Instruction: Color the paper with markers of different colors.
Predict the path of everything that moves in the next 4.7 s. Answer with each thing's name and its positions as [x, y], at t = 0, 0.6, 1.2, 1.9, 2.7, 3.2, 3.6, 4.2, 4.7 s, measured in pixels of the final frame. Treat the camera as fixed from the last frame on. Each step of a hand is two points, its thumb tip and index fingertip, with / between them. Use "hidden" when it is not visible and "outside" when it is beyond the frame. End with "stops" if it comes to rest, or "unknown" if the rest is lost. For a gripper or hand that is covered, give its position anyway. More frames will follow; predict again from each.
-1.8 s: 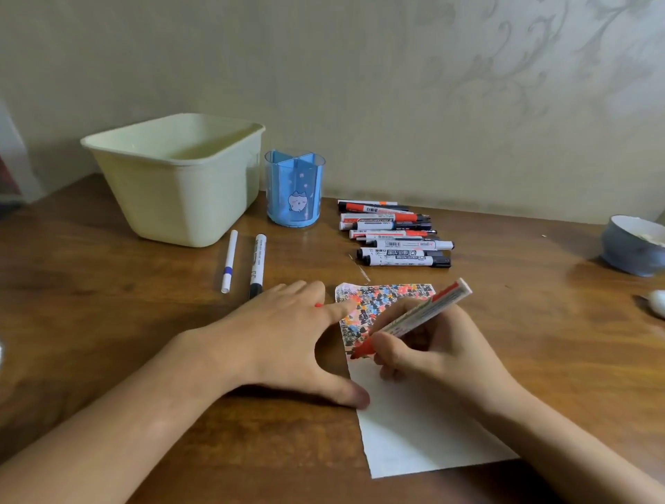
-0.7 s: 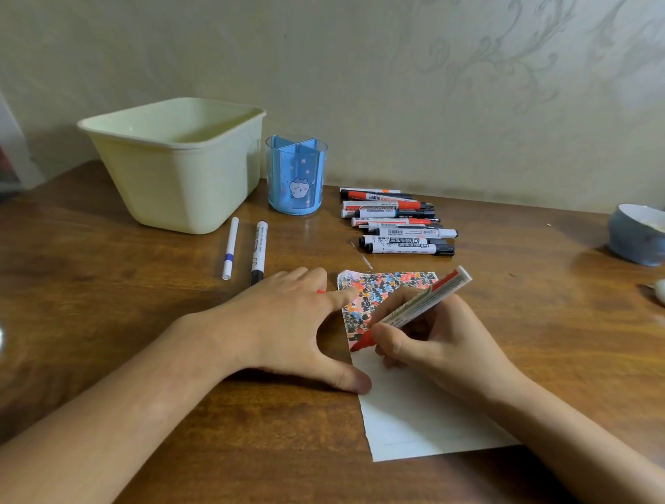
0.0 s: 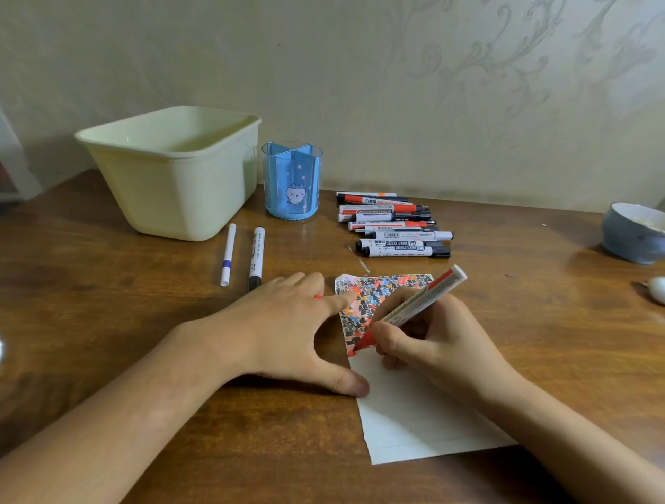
red whiteboard marker: [409, 309] [417, 299] [424, 280] [417, 276] [389, 281] [394, 289] [383, 295] [294, 249] [272, 260]
left hand: [369, 389]/[365, 287] [368, 388]/[365, 289] [324, 283]/[352, 248] [339, 296]/[352, 279] [349, 286]/[361, 264] [359, 291]/[364, 272] [371, 309]/[370, 274] [309, 258]/[311, 265] [288, 263]/[289, 259]
right hand: [379, 328]/[377, 331] [378, 315]/[381, 317] [409, 277]/[396, 284] [413, 267]/[406, 275] [400, 297]/[396, 287] [403, 302]/[397, 291] [390, 300]/[383, 297] [408, 284]/[400, 266] [412, 285]/[398, 272]

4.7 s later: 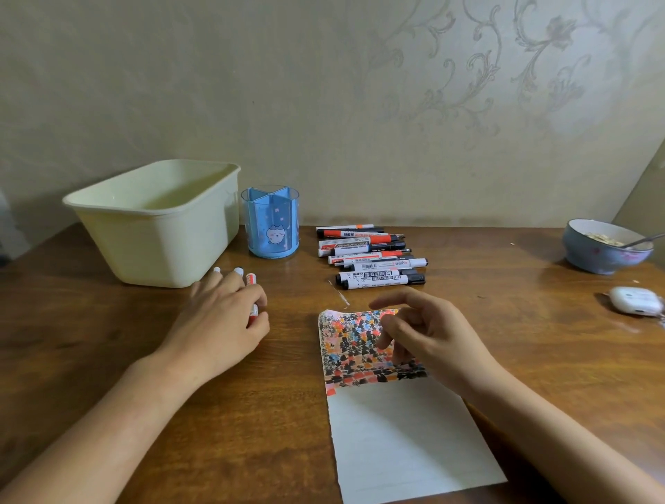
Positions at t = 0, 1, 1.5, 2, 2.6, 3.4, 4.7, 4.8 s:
black whiteboard marker: [382, 282] [382, 282] [382, 282] [386, 285] [400, 289] [408, 265] [393, 326] [394, 326]
left hand: [269, 303]/[270, 299] [321, 327]/[348, 304] [317, 333]/[343, 314] [327, 341]/[343, 313] [327, 343]/[346, 315] [324, 342]/[344, 315] [354, 347]/[349, 343] [355, 345]/[355, 347]
right hand: [385, 316]/[372, 305] [415, 305]/[410, 266] [422, 297]/[417, 264] [421, 296]/[411, 274] [421, 296]/[408, 285] [400, 290]/[394, 292] [370, 318]/[362, 333] [366, 322]/[361, 335]

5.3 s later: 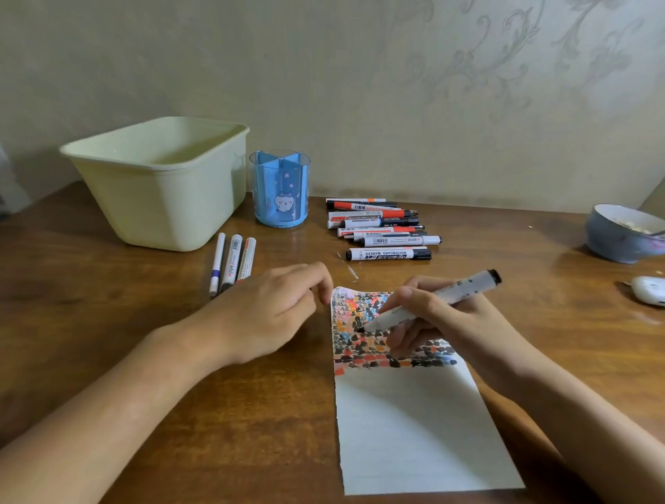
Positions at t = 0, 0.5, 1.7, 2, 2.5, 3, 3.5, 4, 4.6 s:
black whiteboard marker: [428, 301] [412, 309] [402, 317] stops
left hand: [321, 286]/[336, 301] [348, 328]/[361, 295] stops
right hand: [394, 285]/[386, 312] [369, 335]/[370, 328] [365, 343]/[364, 342] [364, 341]/[366, 341] [361, 346]/[363, 343] [361, 346]/[362, 343] [362, 350]/[363, 349] [363, 343]/[367, 343] [364, 345]/[368, 346]

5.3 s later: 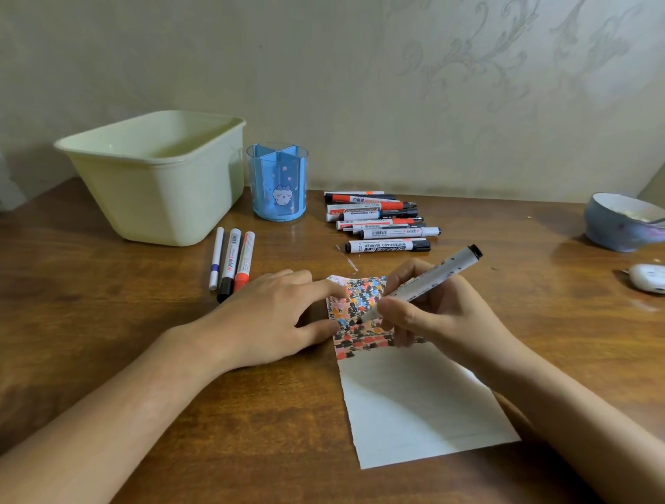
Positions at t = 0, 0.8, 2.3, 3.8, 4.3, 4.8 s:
black whiteboard marker: [421, 284] [408, 278] [380, 284] [261, 259] stops
black whiteboard marker with bold label: [388, 246] [388, 246] [388, 246] [388, 246] [385, 248] [402, 236]
left hand: [349, 320]/[359, 282] [328, 295]/[356, 255] [347, 289]/[347, 280] [326, 286]/[340, 260] [335, 305]/[354, 288] [338, 299]/[353, 280]
right hand: [382, 307]/[385, 298] [394, 281]/[393, 276] [392, 291]/[383, 283] [413, 258]/[408, 225] [407, 251]/[397, 236] [401, 254]/[399, 253]

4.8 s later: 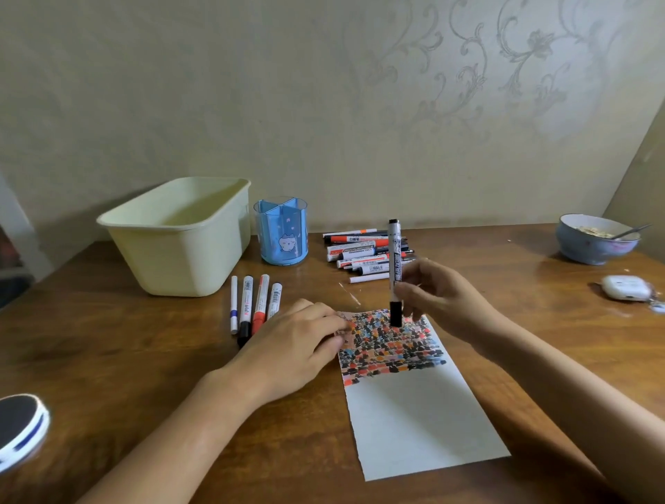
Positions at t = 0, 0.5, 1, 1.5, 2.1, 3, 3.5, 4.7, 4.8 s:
black whiteboard marker with bold label: [395, 272] [408, 303] [414, 318] [414, 324] [430, 308] [403, 328] stops
left hand: [346, 332]/[357, 314] [368, 348]/[375, 321] [374, 341]/[367, 337] [368, 342]/[369, 360] [348, 327]/[353, 323] [366, 407]/[359, 322] stops
right hand: [396, 288]/[395, 287] [383, 322]/[384, 314] [385, 315]/[372, 328] [391, 322]/[377, 339] [401, 308]/[387, 322] [375, 351]/[378, 347] [373, 353]/[379, 351] stops

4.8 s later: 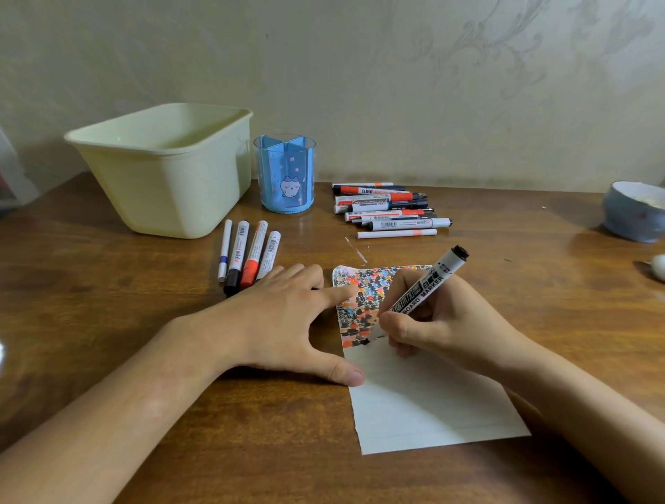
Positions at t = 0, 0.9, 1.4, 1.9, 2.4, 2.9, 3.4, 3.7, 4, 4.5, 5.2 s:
black whiteboard marker with bold label: [419, 291] [418, 293] [421, 290] [420, 292] [427, 282] [430, 261] [402, 269] [392, 273] [381, 273] [378, 273] [370, 279]
left hand: [362, 378]/[364, 283] [361, 378]/[364, 285] [361, 378]/[363, 283] [362, 379]/[364, 283] [363, 378]/[363, 280] [327, 273]/[344, 217] [333, 288]/[357, 218] [342, 286]/[358, 264] [339, 278]/[355, 255] [335, 270]/[344, 264] [357, 286]/[348, 274]
right hand: [380, 318]/[390, 317] [377, 318]/[390, 319] [378, 315]/[390, 315] [380, 317]/[390, 316] [384, 306]/[392, 300] [408, 253]/[401, 262] [407, 267]/[397, 269] [406, 271]/[385, 269] [397, 278]/[389, 271] [398, 284]/[383, 270] [385, 283]/[374, 278]

